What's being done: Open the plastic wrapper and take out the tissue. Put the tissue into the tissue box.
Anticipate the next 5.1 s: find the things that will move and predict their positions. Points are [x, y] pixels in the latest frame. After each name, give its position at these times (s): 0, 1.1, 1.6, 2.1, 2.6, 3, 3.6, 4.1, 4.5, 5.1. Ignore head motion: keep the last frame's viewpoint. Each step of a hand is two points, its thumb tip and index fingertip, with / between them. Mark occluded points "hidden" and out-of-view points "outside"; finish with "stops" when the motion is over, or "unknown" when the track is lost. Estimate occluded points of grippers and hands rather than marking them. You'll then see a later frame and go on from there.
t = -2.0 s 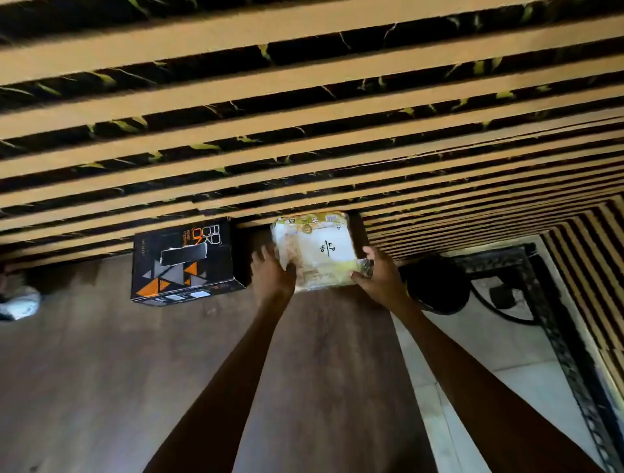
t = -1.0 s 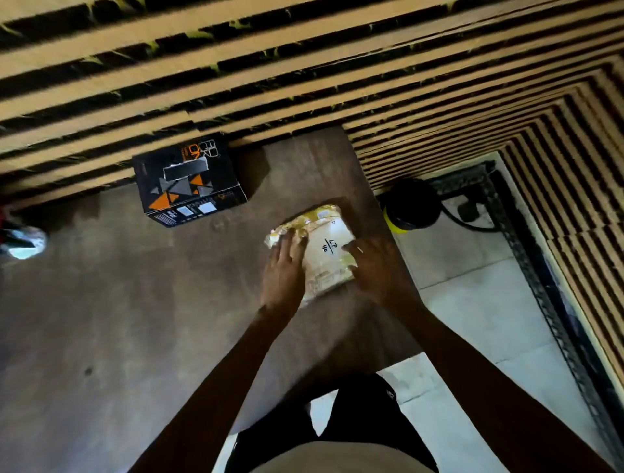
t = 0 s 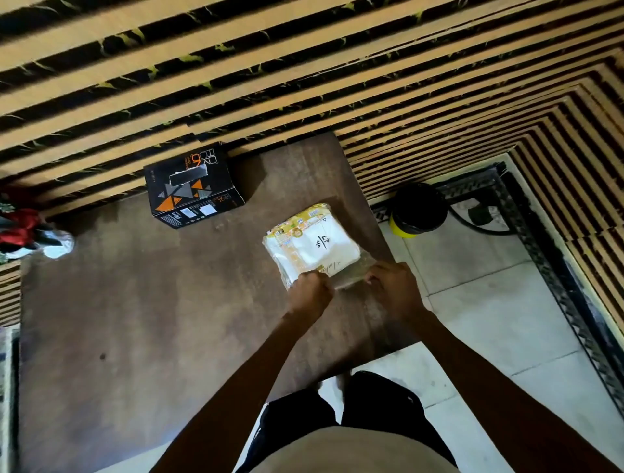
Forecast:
clear plastic wrapper with yellow print: [316, 250] [323, 250] [330, 256] [324, 256] [324, 254] [324, 254] [309, 252] [335, 235] [333, 233] [337, 229]
stack of white tissues with orange border: [313, 248] [318, 245] [326, 249] [315, 250] [333, 249] [334, 251] [440, 218] [343, 302] [346, 300] [340, 299]
left hand: [329, 290]/[332, 289] [338, 272]/[342, 271] [312, 245]/[305, 234] [282, 242]/[285, 247] [269, 243]/[273, 240] [268, 245]/[271, 250] [232, 252]/[244, 262] [281, 247]/[285, 246] [284, 241]/[281, 244] [173, 204]/[167, 204]
right hand: [371, 277]/[370, 284] [376, 288]/[376, 287] [339, 262]/[341, 262] [328, 248]/[329, 242] [348, 247]/[350, 227] [345, 245]/[353, 224] [462, 223]/[451, 213] [357, 297]/[353, 285] [362, 280]/[382, 260] [242, 198]/[248, 195]

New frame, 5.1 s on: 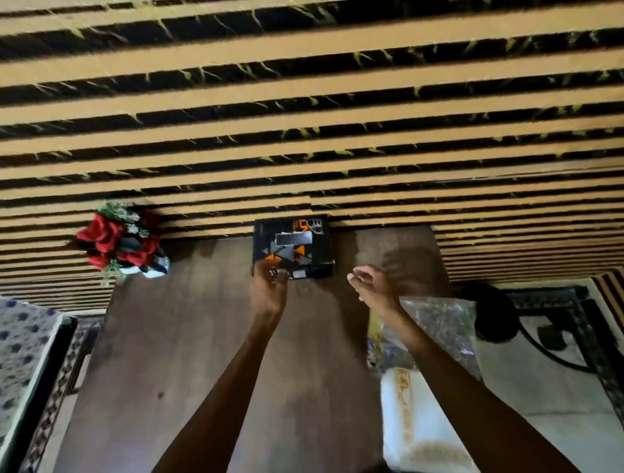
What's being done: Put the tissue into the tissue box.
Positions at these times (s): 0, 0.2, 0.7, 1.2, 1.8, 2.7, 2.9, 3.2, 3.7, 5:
stack of white tissues with orange border: [421, 424] [421, 424] [421, 424] [421, 424] [421, 424] [421, 424] [421, 424] [425, 422] [429, 426] [361, 408]
black tissue box with orange triangles: [293, 248] [293, 248] [288, 296] [277, 399] [278, 396] [280, 393] [279, 396] [276, 398] [276, 397] [266, 402]
left hand: [285, 270]/[277, 267] [265, 254]/[250, 246] [255, 315]/[244, 299] [245, 444]/[227, 415] [302, 442]/[298, 355] [306, 437]/[305, 357] [326, 416]/[325, 371] [331, 411]/[338, 376] [341, 442]/[335, 368] [326, 425]/[323, 368]
right hand: [347, 280]/[350, 277] [325, 249]/[338, 248] [322, 315]/[332, 302] [319, 434]/[329, 408] [321, 445]/[318, 351] [347, 413]/[352, 386] [366, 400]/[366, 390] [435, 427]/[465, 417] [442, 443]/[448, 443] [377, 429]/[373, 404]

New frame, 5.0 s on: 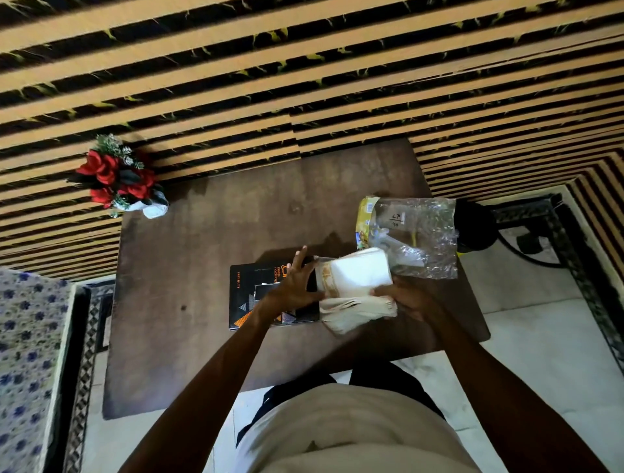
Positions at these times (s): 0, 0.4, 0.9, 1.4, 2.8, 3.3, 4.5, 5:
stack of white tissues with orange border: [356, 288] [355, 284] [348, 287] [352, 288] [330, 298] [328, 293] [321, 293] [319, 290]
black tissue box with orange triangles: [275, 294] [272, 296] [273, 296] [275, 295] [262, 293] stops
left hand: [327, 296]/[319, 258] [319, 285]/[325, 279] [322, 278]/[319, 276] [336, 313]/[329, 294] [305, 329]/[303, 259] [301, 330]/[300, 262] stops
right hand: [369, 294]/[366, 282] [378, 286]/[367, 288] [346, 264]/[354, 269] [355, 288]/[361, 269] [324, 296]/[325, 289] [323, 288]/[330, 283] [310, 322]/[315, 295] [302, 316]/[315, 295]

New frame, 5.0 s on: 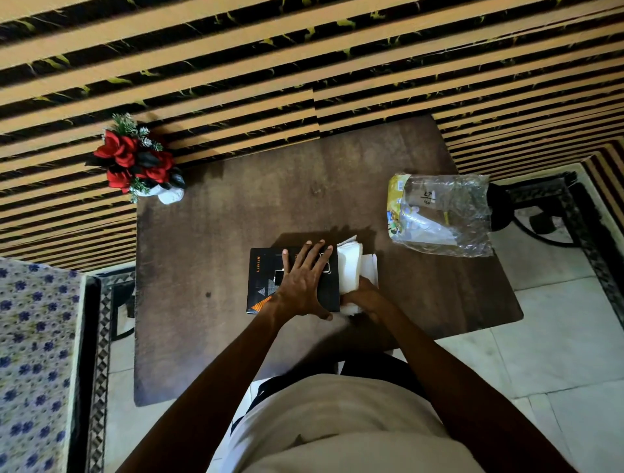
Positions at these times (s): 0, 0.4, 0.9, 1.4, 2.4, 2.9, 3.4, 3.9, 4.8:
stack of white tissues with orange border: [349, 273] [347, 275] [347, 277] [342, 276] hidden hidden [289, 274] [300, 275] [288, 215]
black tissue box with orange triangles: [293, 280] [293, 279] [293, 279] [293, 278] [293, 278] [294, 279] [289, 276] [298, 277] [288, 220]
left hand: [334, 316]/[327, 246] [333, 316]/[325, 245] [332, 315]/[325, 244] [334, 312]/[326, 242] [324, 316]/[312, 245] [332, 318]/[324, 247] [339, 301]/[355, 252] [303, 272]/[275, 228] [249, 242]/[247, 227]
right hand: [333, 300]/[343, 278] [339, 281]/[343, 270] [344, 254]/[348, 257] [334, 260]/[335, 257] [331, 295]/[333, 286] [368, 276]/[366, 273] [368, 285]/[371, 284] [338, 275]/[346, 263] [326, 235]/[332, 214]

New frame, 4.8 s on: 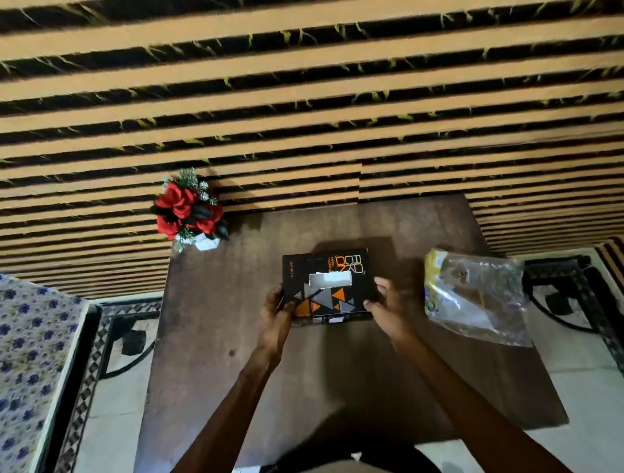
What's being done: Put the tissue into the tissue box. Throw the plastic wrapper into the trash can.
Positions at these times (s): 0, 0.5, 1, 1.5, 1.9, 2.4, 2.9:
clear plastic wrapper with yellow print: [476, 295] [476, 295] [476, 295] [473, 292] [508, 294] [581, 299] outside
stack of white tissues with orange border: [331, 280] [324, 211] [321, 207] [321, 207] [321, 207] [321, 207] hidden
black tissue box with orange triangles: [329, 285] [323, 218] [320, 216] [320, 216] [320, 216] [320, 216] hidden
left hand: [291, 305]/[289, 288] [297, 229]/[290, 216] [310, 224]/[294, 215] [451, 289]/[416, 278] [501, 312]/[494, 307] [604, 316]/[598, 294] outside
right hand: [367, 305]/[373, 284] [353, 231]/[360, 211] [363, 227]/[366, 219] [497, 312]/[516, 301] [533, 287]/[534, 273] [622, 302]/outside outside

